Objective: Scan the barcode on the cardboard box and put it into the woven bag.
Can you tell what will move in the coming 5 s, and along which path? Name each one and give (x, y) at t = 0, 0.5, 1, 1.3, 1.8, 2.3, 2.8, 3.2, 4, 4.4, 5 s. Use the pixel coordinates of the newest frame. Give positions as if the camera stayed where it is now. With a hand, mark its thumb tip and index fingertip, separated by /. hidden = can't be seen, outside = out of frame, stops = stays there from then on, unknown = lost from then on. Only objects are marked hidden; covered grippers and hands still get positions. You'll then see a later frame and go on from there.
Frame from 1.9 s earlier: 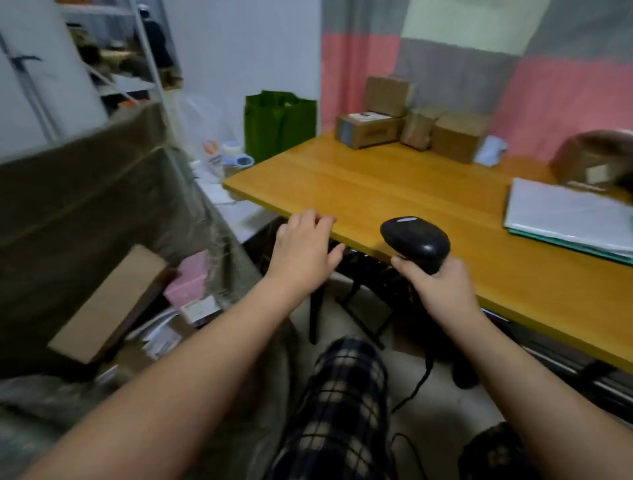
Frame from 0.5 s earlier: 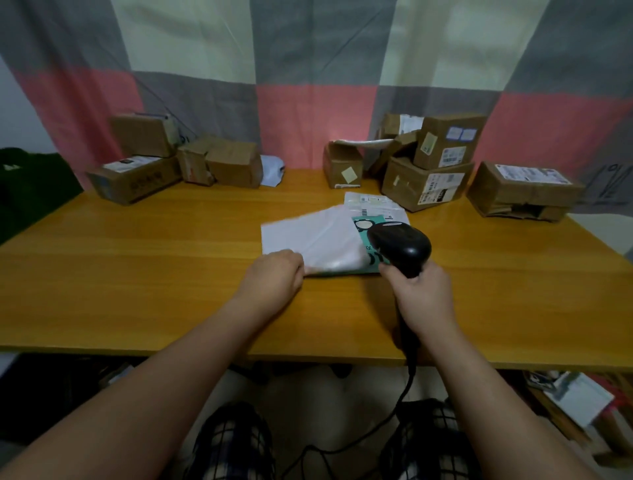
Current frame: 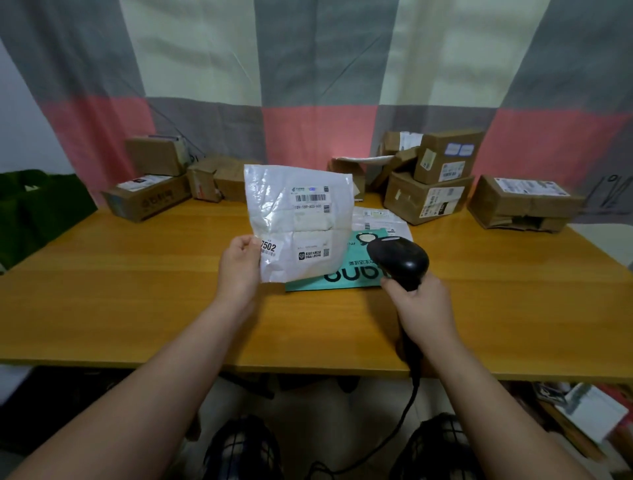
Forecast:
black barcode scanner: (400, 263) (371, 249) (358, 248) (348, 246) (340, 249) (230, 293) outside outside (69, 439) (113, 389) (77, 446)
white padded mailer marked 7502: (299, 224) (310, 231) (290, 228) (286, 234) (278, 238) (107, 305) hidden hidden outside outside outside
left hand: (255, 236)/(260, 237) (253, 241)/(262, 247) (250, 244)/(248, 237) (238, 245)/(241, 249) (237, 250)/(239, 252) (86, 326)/(91, 327) unknown
right hand: (380, 276)/(389, 280) (348, 261)/(353, 257) (335, 262)/(343, 251) (324, 262)/(333, 268) (316, 263)/(326, 276) (207, 318)/(218, 322) outside outside outside/(53, 453) (98, 443)/(108, 388) outside/(70, 445)

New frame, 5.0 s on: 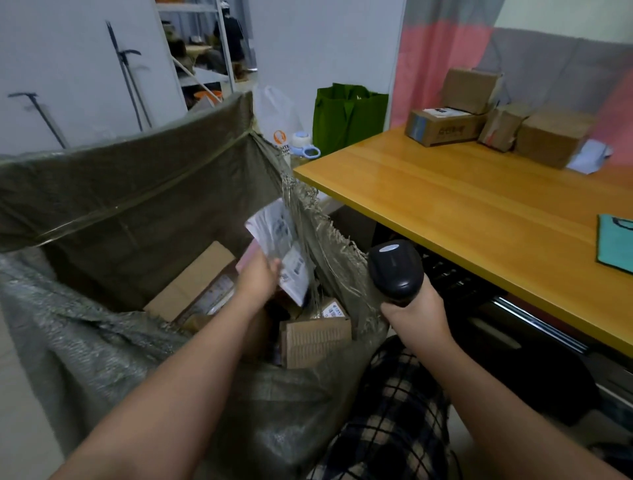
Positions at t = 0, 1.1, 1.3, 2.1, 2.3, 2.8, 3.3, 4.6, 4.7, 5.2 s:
black barcode scanner: (396, 271) outside outside outside outside outside outside outside outside (406, 255)
teal padded mailer: (616, 242) (616, 242) (616, 242) outside outside outside outside outside outside (311, 208)
gray-green woven bag: (188, 287) (436, 280) stops
left hand: (276, 257)/(269, 257) (515, 261)/(509, 233) outside outside/(624, 287) (586, 329)/(605, 294) outside outside outside (629, 207)/(632, 203) (278, 241)/(270, 248)
right hand: (381, 303)/(396, 267) (587, 296)/(607, 282) outside outside outside outside outside outside outside (381, 282)/(389, 263)

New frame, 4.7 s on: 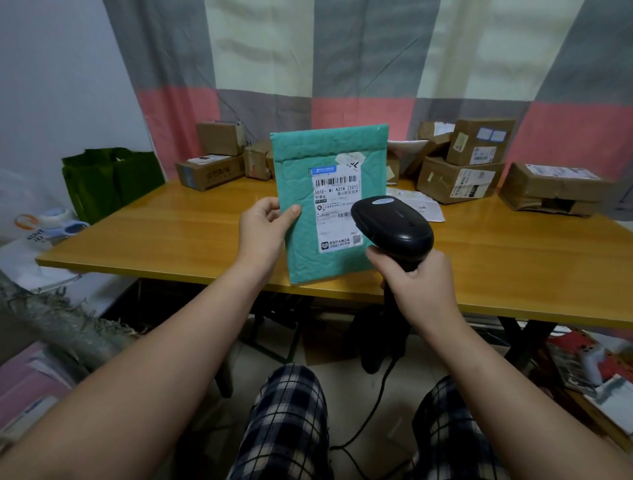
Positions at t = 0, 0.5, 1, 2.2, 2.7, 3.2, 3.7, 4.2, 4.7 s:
black barcode scanner: (395, 232) (145, 308) (63, 372) (85, 369) (50, 378) (63, 272) (145, 324) (161, 340) (199, 304)
teal padded mailer: (331, 203) outside outside outside outside stops
gray-green woven bag: (59, 332) (59, 332) (59, 332) outside outside outside outside outside outside
left hand: (297, 207)/(294, 204) outside outside outside outside outside outside outside (124, 375)/(115, 370)
right hand: (365, 251)/(373, 259) (123, 347)/(133, 323) (43, 410)/(63, 386) (98, 420)/(69, 399) (76, 424)/(39, 396) (61, 327)/(43, 310) (139, 368)/(140, 334) (172, 369)/(167, 345) (193, 341)/(194, 314)

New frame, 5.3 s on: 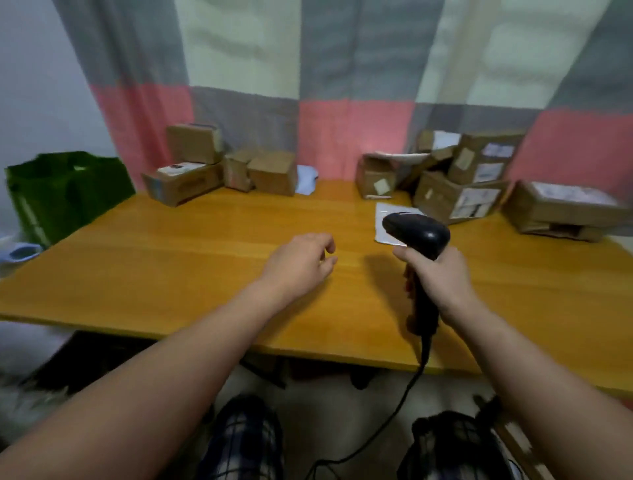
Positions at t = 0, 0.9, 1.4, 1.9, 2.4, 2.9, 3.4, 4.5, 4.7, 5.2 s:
black barcode scanner: (418, 236) (456, 238) (431, 217) (406, 239) (408, 239) (416, 245) (306, 262) outside outside (271, 300)
small white plastic mailer: (391, 220) (383, 201) (371, 246) (356, 236) (354, 235) (359, 234) (250, 241) outside outside outside
left hand: (334, 254)/(331, 247) (349, 198)/(343, 194) (372, 183)/(368, 181) (332, 208)/(328, 212) (333, 201)/(329, 203) (337, 201)/(332, 203) (212, 243)/(214, 244) outside outside (180, 326)/(166, 309)
right hand: (393, 248)/(404, 263) (431, 249)/(439, 254) (410, 236)/(415, 235) (388, 258)/(404, 265) (389, 257)/(403, 266) (397, 263)/(406, 268) (286, 292)/(299, 290) outside outside (252, 324)/(265, 334)

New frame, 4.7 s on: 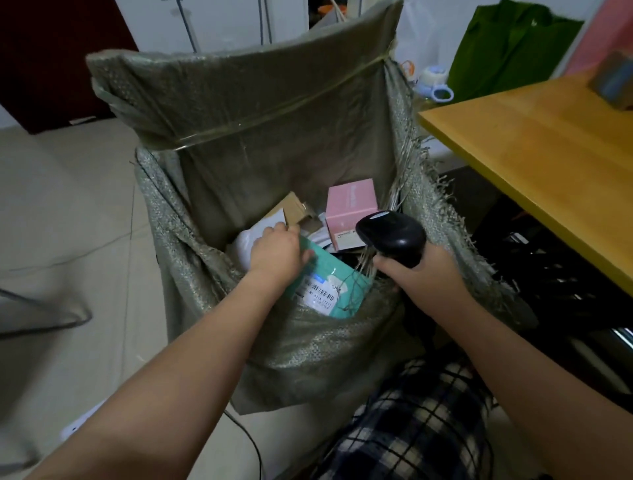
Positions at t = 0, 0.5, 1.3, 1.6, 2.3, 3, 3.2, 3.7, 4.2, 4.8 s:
black barcode scanner: (393, 237) outside hidden hidden hidden hidden hidden outside outside hidden
left hand: (310, 246)/(291, 231) outside outside outside outside outside outside outside outside outside
right hand: (373, 259)/(384, 260) outside unknown

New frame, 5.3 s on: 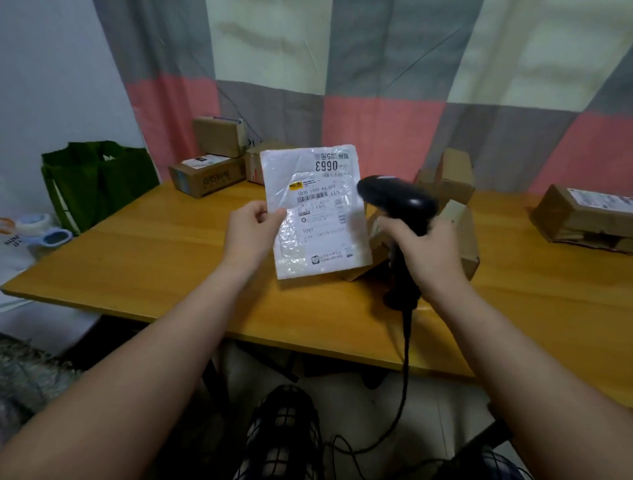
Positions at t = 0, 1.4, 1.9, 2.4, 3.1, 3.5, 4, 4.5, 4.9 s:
black barcode scanner: (400, 203) (43, 446) (1, 466) (139, 352) (458, 292) (449, 296) (403, 301) (382, 300) (376, 305)
white mailer marked 0663: (315, 211) outside outside outside hidden hidden hidden hidden hidden
flat cardboard box with barcode label: (372, 255) (372, 255) (372, 255) (372, 255) (372, 255) (386, 258) (318, 306) (325, 298) (313, 281)
left hand: (283, 209)/(282, 215) outside outside (53, 396)/(45, 381) (384, 278)/(357, 239) (343, 259)/(333, 244) (256, 312)/(269, 286) (285, 292)/(266, 278) (272, 292)/(255, 273)
right hand: (379, 221)/(385, 230) outside/(40, 462) outside (120, 382)/(134, 383) (431, 302)/(440, 295) (424, 309)/(431, 300) (379, 319)/(389, 304) (360, 310)/(366, 300) (352, 321)/(364, 310)

